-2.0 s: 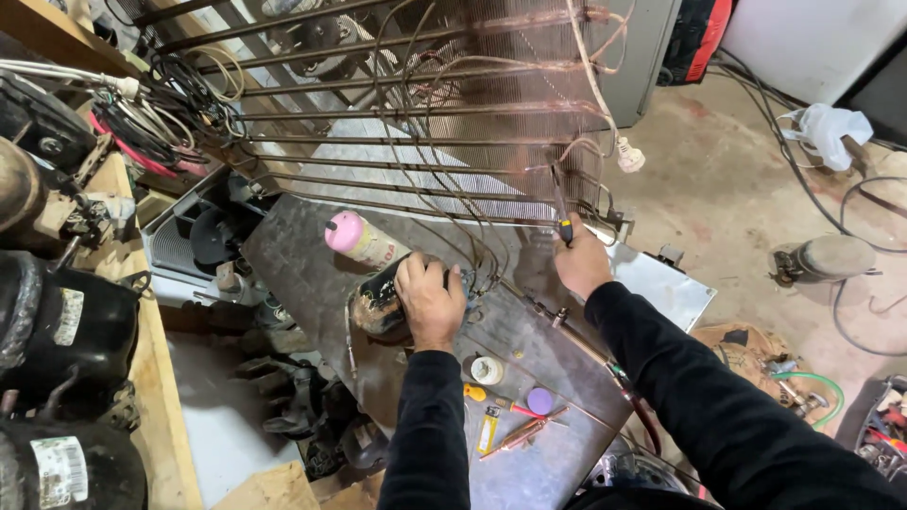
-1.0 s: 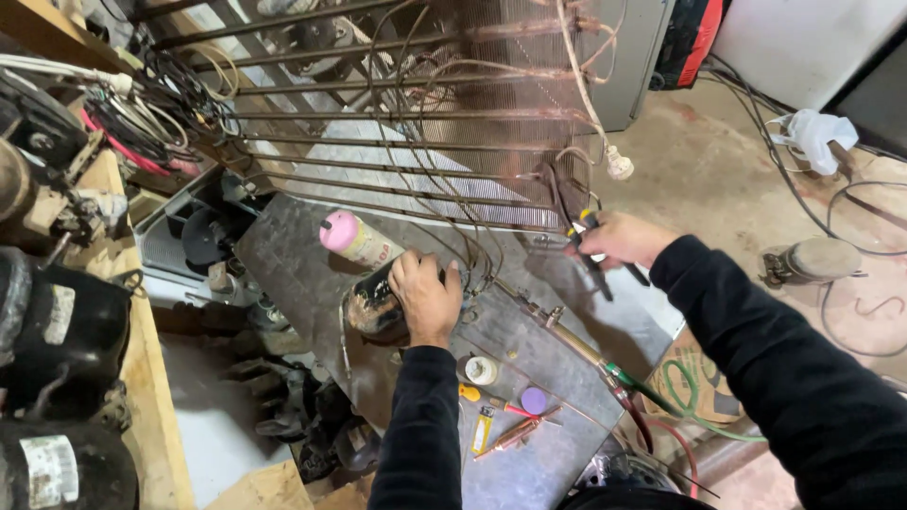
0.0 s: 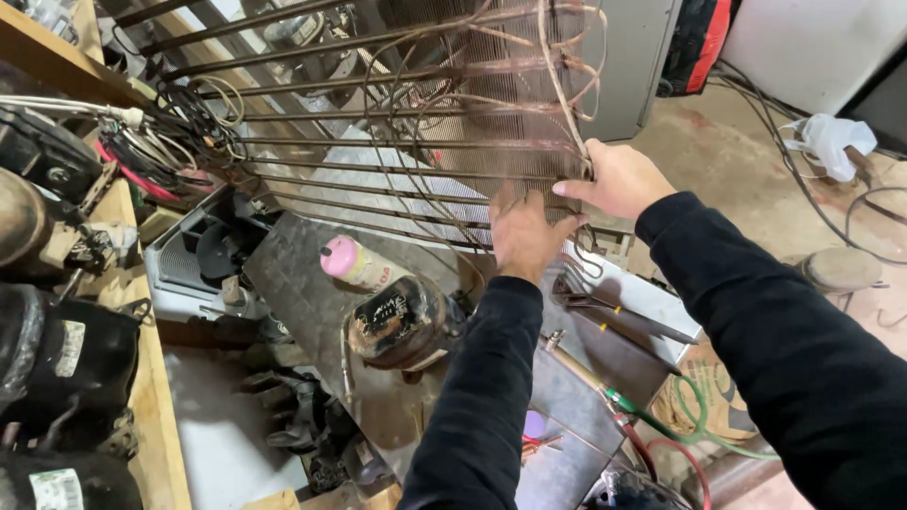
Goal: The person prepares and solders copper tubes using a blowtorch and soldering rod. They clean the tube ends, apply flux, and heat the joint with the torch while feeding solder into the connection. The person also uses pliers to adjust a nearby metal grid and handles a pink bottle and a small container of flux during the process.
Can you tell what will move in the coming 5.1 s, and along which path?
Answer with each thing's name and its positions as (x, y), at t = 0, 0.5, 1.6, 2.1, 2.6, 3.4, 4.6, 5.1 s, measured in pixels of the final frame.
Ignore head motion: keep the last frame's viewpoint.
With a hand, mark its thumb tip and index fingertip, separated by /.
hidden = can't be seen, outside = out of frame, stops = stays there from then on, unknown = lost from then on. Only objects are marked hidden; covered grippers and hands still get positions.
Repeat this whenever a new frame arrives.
metal condenser grid: (414, 139) (416, 142) (409, 151) (409, 153) (408, 155) (409, 146) (432, 219) (432, 219)
left hand: (587, 221)/(542, 194) (592, 235)/(539, 219) (531, 232)/(520, 254) (532, 261)/(529, 280) (563, 285)/(561, 297) (495, 243)/(494, 259) (522, 452)/(509, 438) (529, 472)/(519, 456)
right hand: (560, 189)/(592, 163) (571, 167)/(588, 173) (565, 266)/(597, 183) (561, 272)/(606, 198) (569, 272)/(606, 191) (583, 236)/(593, 203) (512, 417)/(504, 392) (551, 430)/(546, 407)

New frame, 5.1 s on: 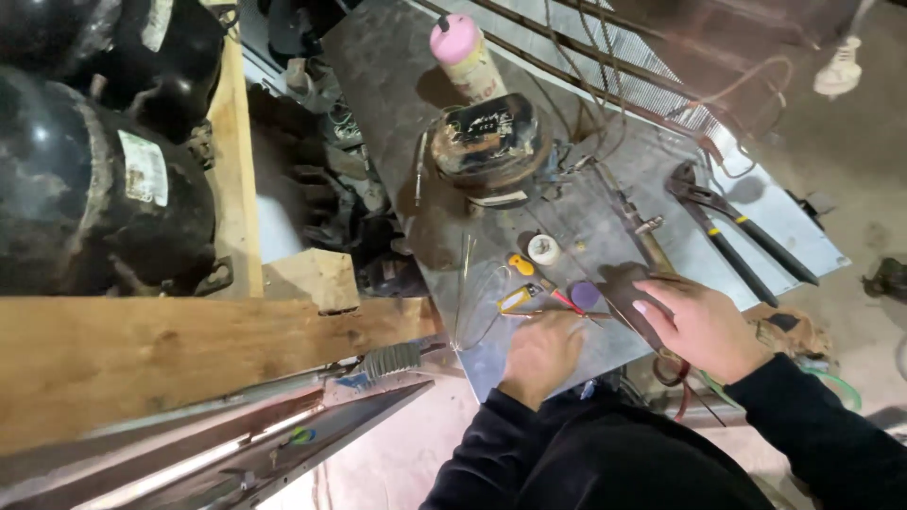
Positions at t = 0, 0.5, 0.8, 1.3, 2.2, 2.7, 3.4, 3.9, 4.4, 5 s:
brass blowtorch with hoses: (646, 241) (646, 241) (646, 241) (646, 241) (646, 241) (669, 225) (765, 253) (840, 385) (774, 403) (683, 408)
yellow lighter: (517, 297) (517, 297) (517, 297) (517, 297) (517, 297) (517, 297) (517, 297) (517, 297) (547, 295) (629, 473)
left hand: (589, 337)/(583, 321) (557, 337)/(543, 290) (569, 310)/(563, 292) (569, 319)/(570, 295) (585, 373)/(583, 339) (589, 367)/(587, 333) (559, 329)/(554, 301) (520, 278)/(522, 270) (542, 298)/(539, 273) (630, 421)/(613, 389)
right hand: (640, 307)/(641, 287) (659, 346)/(668, 327) (644, 377)/(650, 364) (648, 383)/(651, 360) (771, 475)/(790, 458) (663, 269)/(701, 259) (773, 316)/(792, 292) (845, 452)/(843, 433) (796, 474)/(777, 449) (673, 445)/(681, 477)

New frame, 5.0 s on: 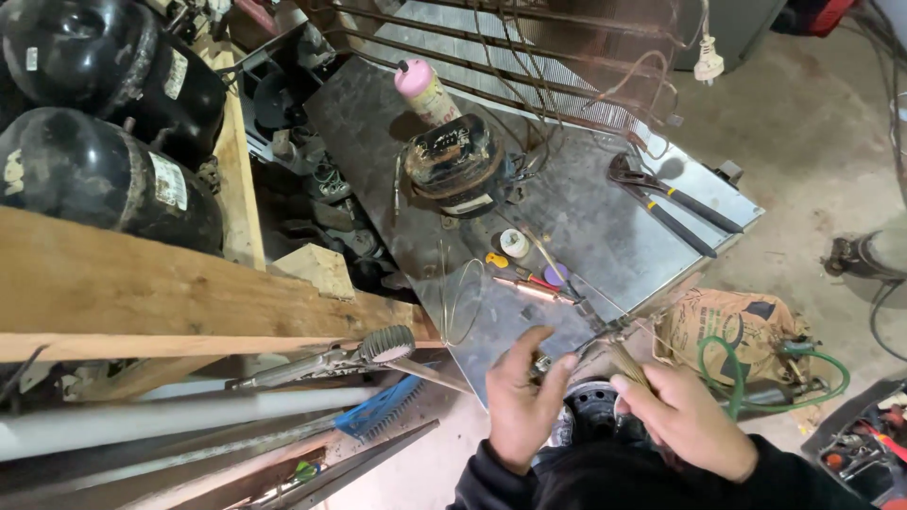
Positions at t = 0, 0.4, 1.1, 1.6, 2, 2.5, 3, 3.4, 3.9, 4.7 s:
brass blowtorch with hoses: (612, 344) (565, 342) (586, 340) (616, 358) (621, 356) (613, 354) (597, 346) (595, 348) (591, 343) (585, 340)
yellow lighter: (539, 367) (558, 366) (523, 319) (498, 285) (479, 261) (585, 402) (647, 424) (642, 420) (632, 412) (620, 403)
left hand: (564, 357)/(547, 335) (552, 357)/(561, 320) (575, 345)/(551, 305) (476, 250)/(507, 262) (491, 241)/(502, 267) (643, 384)/(580, 356) (645, 393)/(637, 370) (640, 390)/(631, 365) (627, 394)/(623, 363) (618, 385)/(611, 355)
right hand: (614, 381)/(629, 411) (572, 372)/(582, 380) (594, 372)/(602, 376) (646, 408)/(651, 419) (648, 405)/(645, 408) (644, 401)/(634, 390) (636, 395)/(627, 381) (632, 399)/(620, 384) (624, 393)/(619, 384) (620, 394)/(617, 384)

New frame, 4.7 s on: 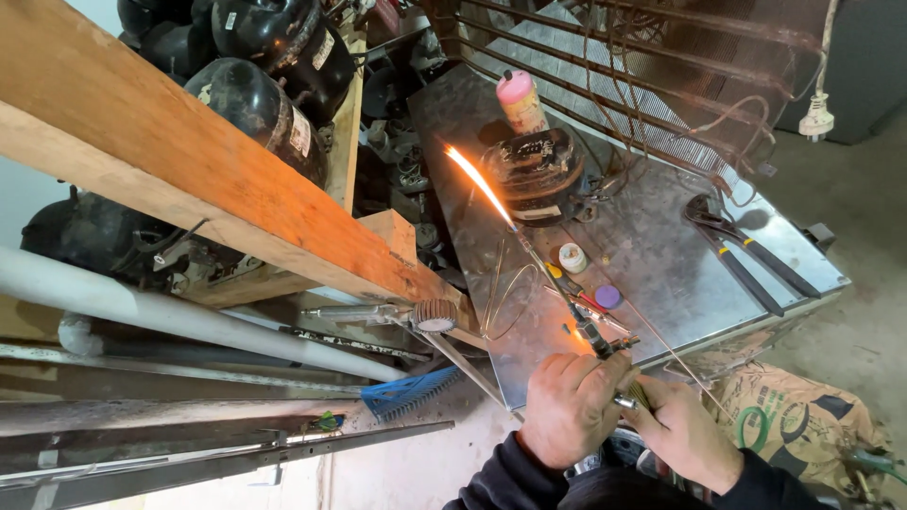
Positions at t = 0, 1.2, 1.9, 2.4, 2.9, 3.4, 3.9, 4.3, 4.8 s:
brass blowtorch with hoses: (605, 353) (587, 316) (589, 316) (592, 317) (597, 328) (605, 335) (599, 343) (624, 332) (687, 318)
yellow lighter: (622, 401) hidden hidden hidden hidden (543, 304) (506, 249) (539, 335) (548, 326)
left hand: (625, 388)/(625, 356) (601, 316)/(600, 307) (604, 321)/(602, 313) (605, 325)/(605, 315) (590, 353)/(601, 333) (565, 302)/(555, 295) (517, 245)/(520, 257) (546, 340)/(534, 329) (560, 335)/(545, 319)
right hand: (627, 407)/(626, 399) (601, 360)/(607, 362) (601, 361)/(608, 360) (603, 359)/(607, 354) (606, 367)/(616, 364) (606, 366)/(610, 359) (602, 376)/(613, 376) (623, 367)/(640, 382) (680, 353)/(680, 369)

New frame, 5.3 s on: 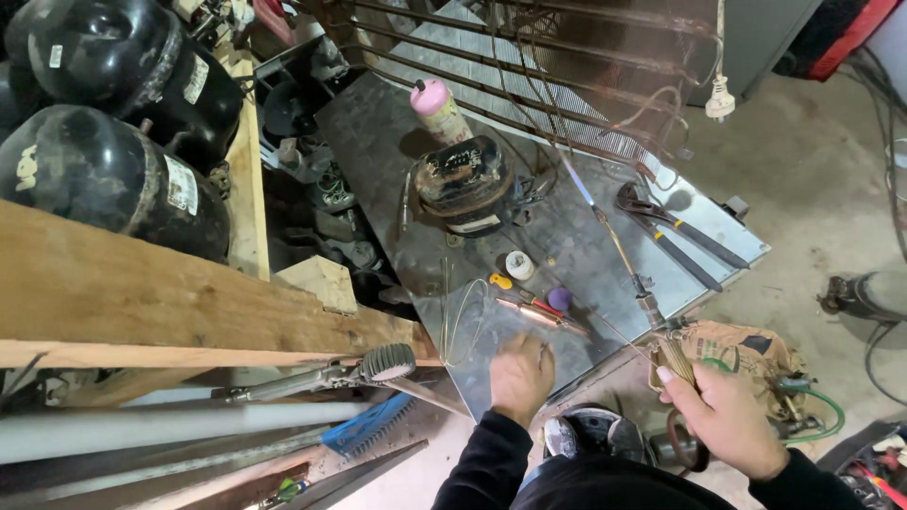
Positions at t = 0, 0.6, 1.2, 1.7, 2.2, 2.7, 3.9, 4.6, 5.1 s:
brass blowtorch with hoses: (663, 337) (687, 322) (723, 283) (723, 289) (738, 287) (716, 298) (628, 248) (621, 240) (617, 237)
copper filter drier tube: (539, 315) (539, 315) (539, 315) (539, 315) (539, 315) (542, 310) (569, 286) (553, 282) (575, 311)
left hand: (549, 348)/(541, 351) (599, 379)/(588, 380) (604, 351)/(594, 357) (572, 345)/(566, 349) (563, 336)/(563, 302) (563, 336)/(567, 319) (537, 282)/(545, 278) (545, 271)/(561, 258) (589, 304)/(600, 302)
right hand: (661, 375)/(669, 388) (683, 365)/(693, 388) (719, 313)/(732, 343) (729, 325)/(743, 343) (742, 329)/(757, 349) (728, 339)/(743, 358) (631, 287)/(646, 301) (623, 276)/(628, 283) (614, 273)/(632, 285)

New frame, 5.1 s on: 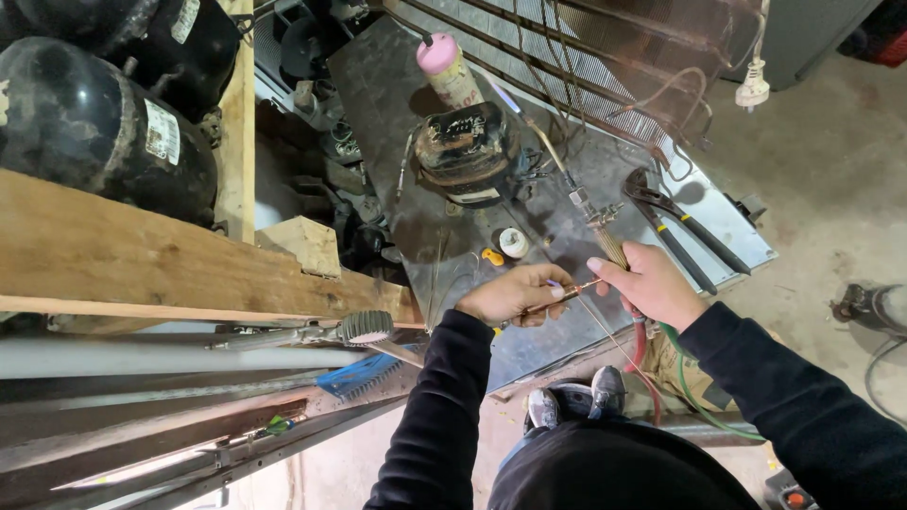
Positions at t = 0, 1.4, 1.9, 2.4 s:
brass blowtorch with hoses: (601, 229) (617, 237) (641, 242) (654, 238)
copper filter drier tube: (550, 299) (548, 271) (577, 284) (599, 277)
left hand: (561, 294)/(574, 293) (543, 272)/(550, 265) (556, 283)/(571, 284) (594, 280)/(594, 266)
right hand: (592, 266)/(609, 280) (610, 274)/(623, 288) (631, 276)/(636, 292) (641, 268)/(639, 285)

